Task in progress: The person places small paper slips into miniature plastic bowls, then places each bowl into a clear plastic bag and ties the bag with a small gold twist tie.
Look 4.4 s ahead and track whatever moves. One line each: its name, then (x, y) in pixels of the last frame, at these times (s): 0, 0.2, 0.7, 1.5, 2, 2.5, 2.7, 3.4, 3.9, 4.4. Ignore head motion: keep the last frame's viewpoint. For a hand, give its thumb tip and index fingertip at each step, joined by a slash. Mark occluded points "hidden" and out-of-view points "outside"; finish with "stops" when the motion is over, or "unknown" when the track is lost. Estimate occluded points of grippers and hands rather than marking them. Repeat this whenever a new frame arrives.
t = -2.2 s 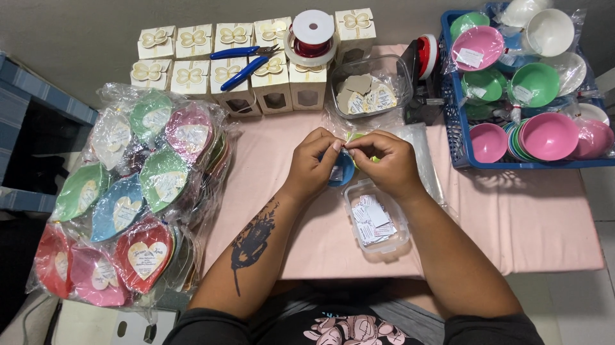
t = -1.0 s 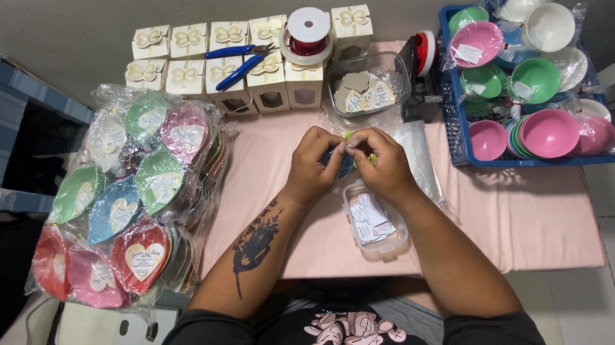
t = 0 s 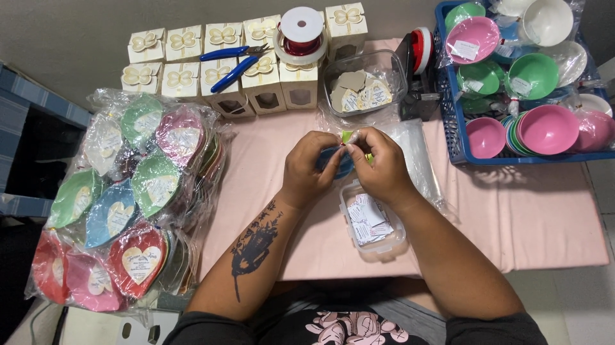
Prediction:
small blue bowl in clear bag: (335, 161) (340, 160) (339, 155) (336, 159) (336, 156) (329, 135) (330, 133) (328, 142) (326, 145) (329, 148)

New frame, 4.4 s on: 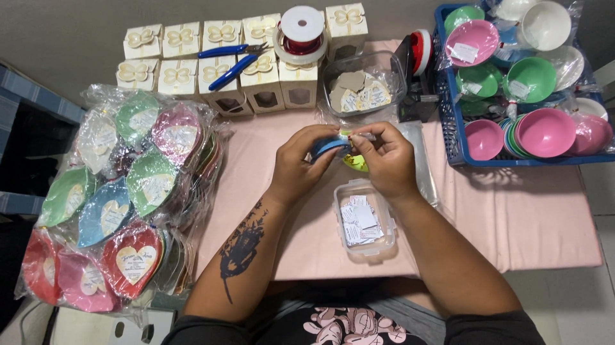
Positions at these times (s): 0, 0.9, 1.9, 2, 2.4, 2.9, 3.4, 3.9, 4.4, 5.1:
small blue bowl in clear bag: (329, 148) (332, 156) (343, 130) (347, 131) (326, 138) (349, 131) (444, 93) outside outside outside
left hand: (340, 148)/(337, 133) (314, 135)/(331, 138) (300, 126)/(321, 123) (303, 128)/(318, 121) (310, 130)/(326, 122) (300, 122)/(334, 130) (318, 128)/(341, 134) (333, 141)/(347, 142) stops
right hand: (355, 137)/(356, 130) (353, 153)/(352, 151) (376, 127)/(372, 135) (377, 125)/(374, 134) (357, 137)/(355, 138) (370, 136)/(367, 130) (469, 112)/(476, 100) outside outside outside

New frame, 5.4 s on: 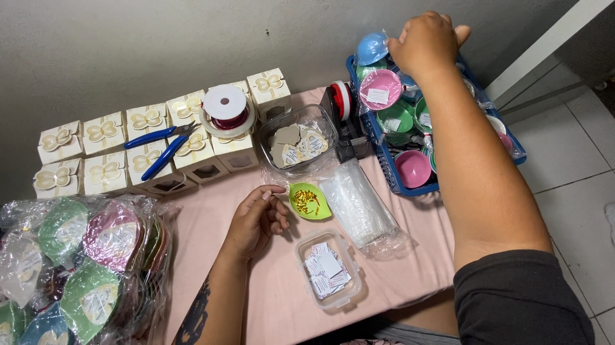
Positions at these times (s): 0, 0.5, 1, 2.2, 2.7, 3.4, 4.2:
small blue bowl in clear bag: (373, 48) (353, 52) (351, 54) (362, 51) stops
pink bowl in tied clear bag: (381, 89) (381, 89) (381, 89) (365, 97) (362, 90) (359, 87) (369, 57)
right hand: (387, 38)/(403, 48) (366, 49)/(353, 35) (358, 61)/(349, 35) (360, 102)/(349, 81) (384, 100)/(359, 93) (384, 107)/(344, 96) (369, 74)/(368, 27)

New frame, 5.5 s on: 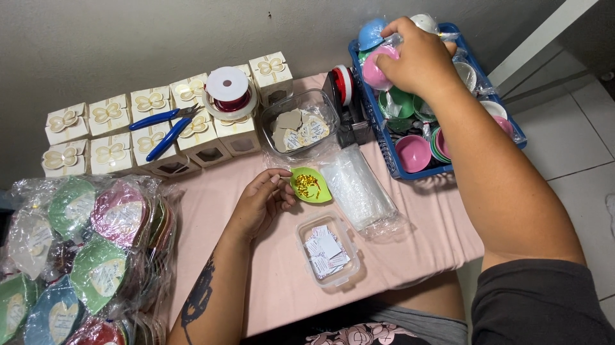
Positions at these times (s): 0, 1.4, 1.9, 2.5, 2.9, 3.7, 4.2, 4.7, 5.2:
pink bowl in tied clear bag: (381, 67) (384, 76) (384, 75) (394, 74) stops
pack of clear plastic bags: (360, 191) (360, 191) (360, 191) (360, 191) (360, 191) (378, 185) (378, 185) (373, 182) (375, 188)
left hand: (280, 179)/(290, 175) (280, 177)/(289, 174) (281, 177)/(291, 173) (284, 177)/(293, 172) (308, 195)/(314, 190) (375, 224)/(371, 210) (378, 213)/(374, 209) (376, 232)/(372, 195) (375, 223)/(371, 192)
right hand: (379, 58)/(385, 37) (373, 87)/(392, 62) (383, 86)/(382, 57) (356, 176)/(350, 168) (395, 236)/(394, 236) (395, 229)/(392, 216) (390, 215)/(389, 218) (390, 210)/(396, 224) (397, 217)/(399, 206)

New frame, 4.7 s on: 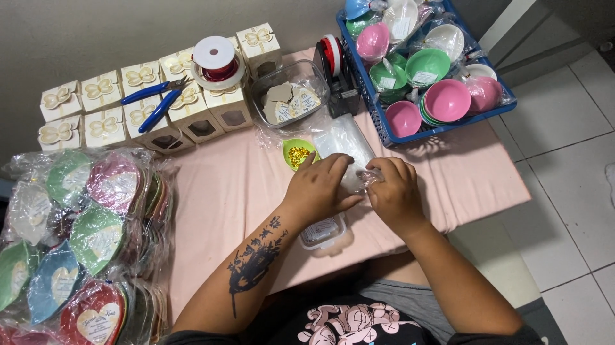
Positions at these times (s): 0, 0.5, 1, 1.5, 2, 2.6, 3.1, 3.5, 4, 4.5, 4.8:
single clear plastic bag: hidden hidden hidden (372, 175) (374, 177) (403, 152) (279, 131) (253, 139) (274, 150) (270, 149) (273, 167)
pack of clear plastic bags: (350, 149) (350, 154) (350, 152) (349, 152) (349, 151) (348, 156) (344, 171) stops
left hand: (356, 199)/(351, 163) (355, 191)/(351, 162) (357, 191)/(363, 174) (364, 205)/(371, 193) (361, 194)/(363, 177) (359, 195)/(361, 179) (263, 149)/(270, 148) (258, 151)/(265, 151) (253, 158)/(269, 145) (259, 159)/(265, 136) (252, 151)/(267, 140)
right hand: (370, 179)/(377, 192) (375, 183)/(376, 172) (382, 178)/(380, 175) (379, 174)/(384, 179) (382, 181)/(387, 184) (448, 156)/(444, 156) (304, 125)/(296, 122) (290, 142)/(286, 133) (299, 140)/(289, 138) (303, 139)/(282, 123) (296, 153)/(290, 149)

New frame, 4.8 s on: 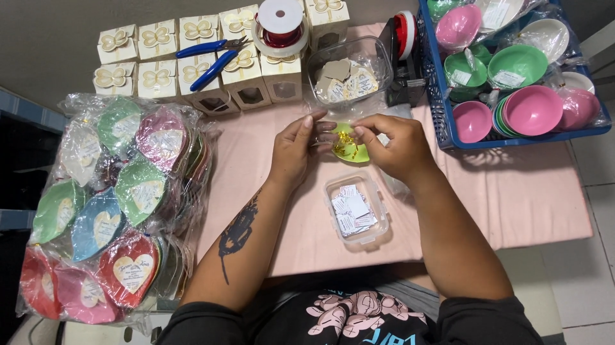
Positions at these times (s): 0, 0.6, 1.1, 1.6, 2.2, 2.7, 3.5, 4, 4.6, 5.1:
single clear plastic bag: (327, 140) (307, 128) (316, 132) (316, 139) (316, 137) (316, 131) (307, 123) (313, 126) (328, 128) (336, 130)
small pink plastic bowl: (472, 121) (472, 121) (472, 121) (469, 130) (469, 125) (454, 95) (374, 116) (371, 120) (347, 122) (361, 124)
left hand: (307, 119)/(323, 110) (292, 117)/(306, 114) (304, 120)/(319, 120) (305, 124)/(317, 126) (305, 124)/(319, 124) (301, 118)/(316, 113) (290, 113)/(305, 107) (301, 115)/(315, 108) (338, 128)/(327, 105) (349, 138)/(338, 108)
right hand: (357, 129)/(351, 124) (416, 106)/(410, 100) (494, 114)/(481, 120) (461, 93)/(472, 101) (475, 92)/(472, 103) (475, 69)/(477, 69) (400, 112)/(400, 112) (397, 112)/(396, 112) (380, 113)/(372, 110) (384, 109)/(380, 105)

